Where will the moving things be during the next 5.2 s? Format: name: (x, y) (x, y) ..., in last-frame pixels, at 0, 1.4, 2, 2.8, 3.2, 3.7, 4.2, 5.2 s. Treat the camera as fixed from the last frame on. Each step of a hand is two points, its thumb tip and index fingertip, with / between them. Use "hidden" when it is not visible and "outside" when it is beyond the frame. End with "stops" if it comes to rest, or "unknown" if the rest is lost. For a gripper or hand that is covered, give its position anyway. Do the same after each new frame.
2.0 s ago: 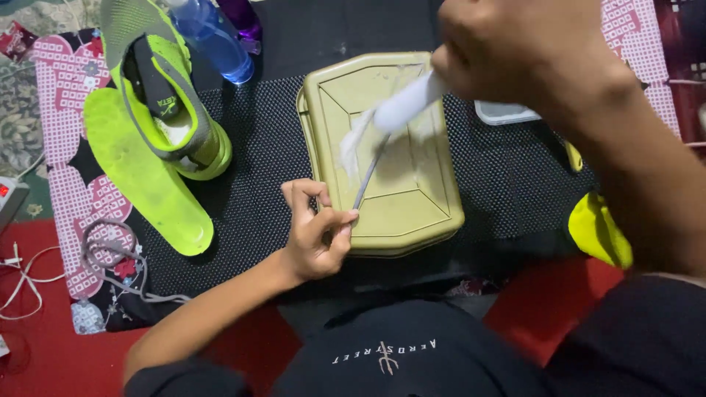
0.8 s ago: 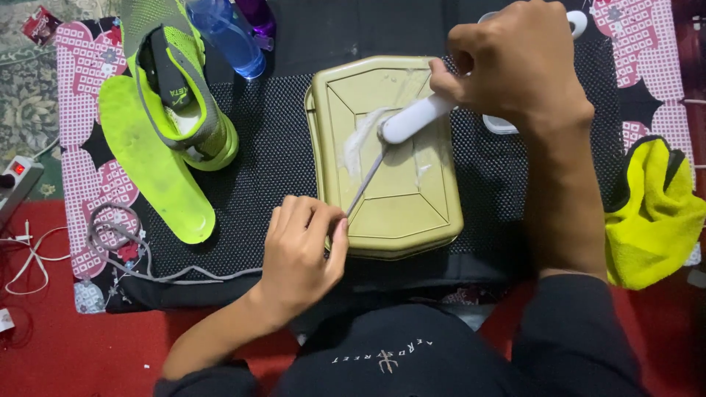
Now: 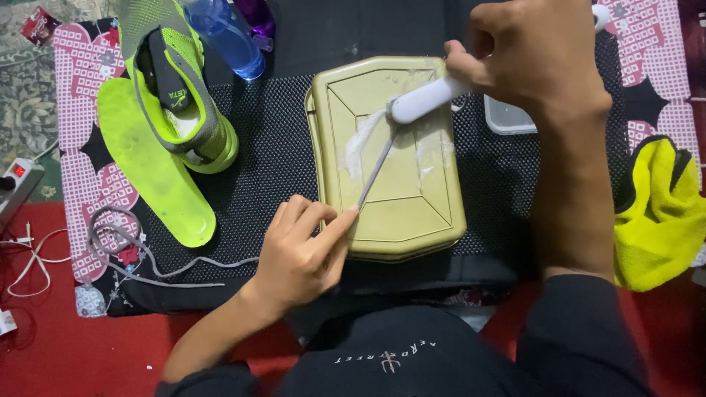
left hand: (350, 223)/(354, 208) (345, 236)/(352, 222) (353, 213)/(355, 213) (342, 236)/(350, 218) (337, 244)/(352, 223) (328, 251)/(353, 221) (340, 246)/(352, 219) (337, 246)/(354, 221)

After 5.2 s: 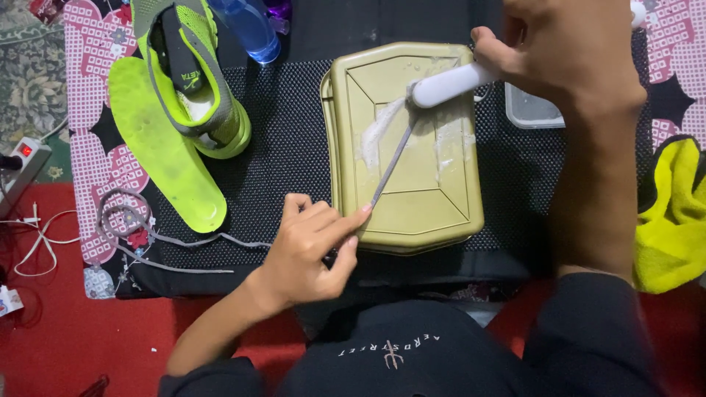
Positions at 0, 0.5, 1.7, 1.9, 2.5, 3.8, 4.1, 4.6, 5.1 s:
white scrub brush: (478, 75) (479, 74) (530, 47) (496, 72) (439, 122) (435, 120) (456, 89) (437, 109) (413, 142)
gray shoelace: (254, 245) (237, 234) (251, 234) (251, 235) (248, 236) (256, 237) stops
left hand: (351, 237)/(370, 211) (354, 223)/(362, 211) (355, 214)/(359, 211) stops
right hand: (479, 30)/(524, 47) (480, 29)/(524, 46) outside/(575, 13) (492, 23)/(532, 40) (447, 76)/(482, 77) (442, 78)/(481, 88) (488, 30)/(507, 59) (456, 67)/(481, 70) (421, 104)/(452, 97)

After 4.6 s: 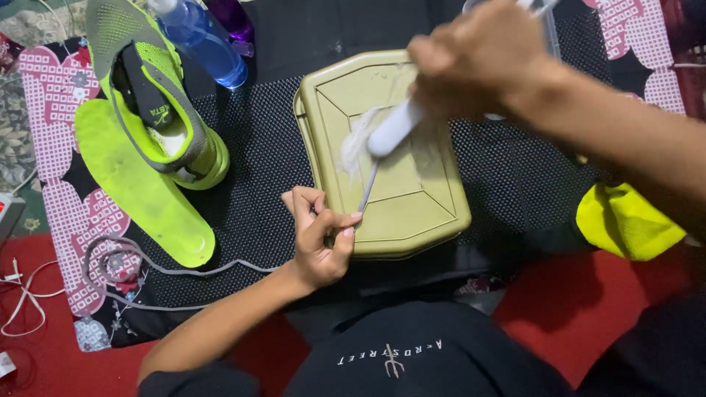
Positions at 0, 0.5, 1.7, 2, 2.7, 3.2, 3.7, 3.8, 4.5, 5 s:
white scrub brush: (413, 112) (394, 148) (408, 123) (394, 158) (385, 175) (383, 172) (401, 132) (384, 171) (410, 111) (397, 141)
right hand: (425, 69)/(450, 69) (396, 110)/(426, 99) (417, 80)/(448, 80) (395, 115)/(433, 115) (383, 128)/(421, 121) (388, 116)/(423, 117) (410, 83)/(444, 81) (381, 118)/(417, 110) (423, 73)/(445, 67) (393, 106)/(431, 100)

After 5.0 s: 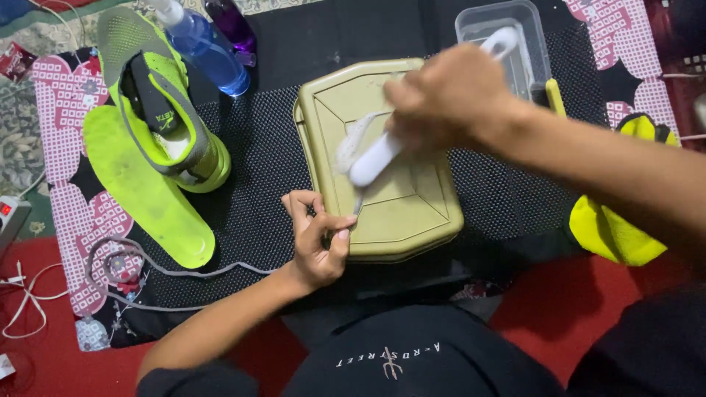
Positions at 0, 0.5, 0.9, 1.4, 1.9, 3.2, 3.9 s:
white scrub brush: (393, 144) (384, 167) (395, 135) (423, 62) (389, 107) (408, 118) (394, 156)
right hand: (389, 111)/(425, 105) (389, 124)/(416, 116) (410, 86)/(441, 89) (429, 19)/(468, 36) (388, 72)/(422, 84) (411, 79)/(444, 82) (399, 108)/(429, 110)

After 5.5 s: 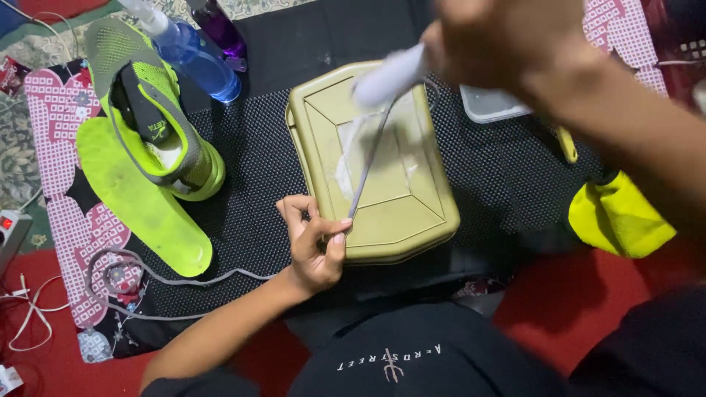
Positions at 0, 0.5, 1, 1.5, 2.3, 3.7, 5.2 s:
white scrub brush: hidden (420, 74) (412, 91) (394, 136) (413, 82) hidden hidden

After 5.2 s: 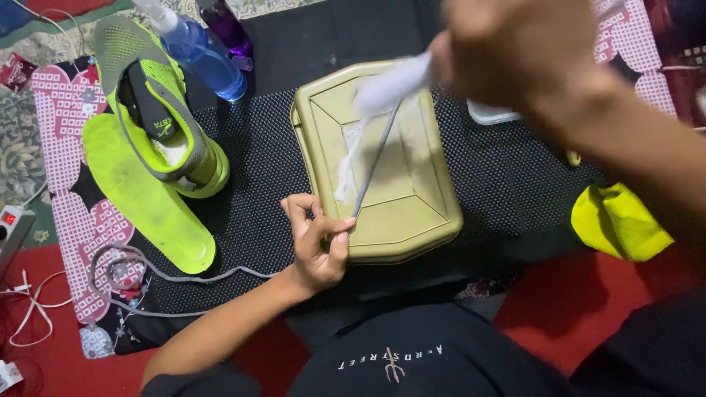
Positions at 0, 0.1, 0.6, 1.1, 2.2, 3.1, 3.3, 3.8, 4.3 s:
white scrub brush: hidden (388, 151) (443, 57) (431, 87) (406, 133) (379, 154) (381, 154) (406, 101) (429, 83)

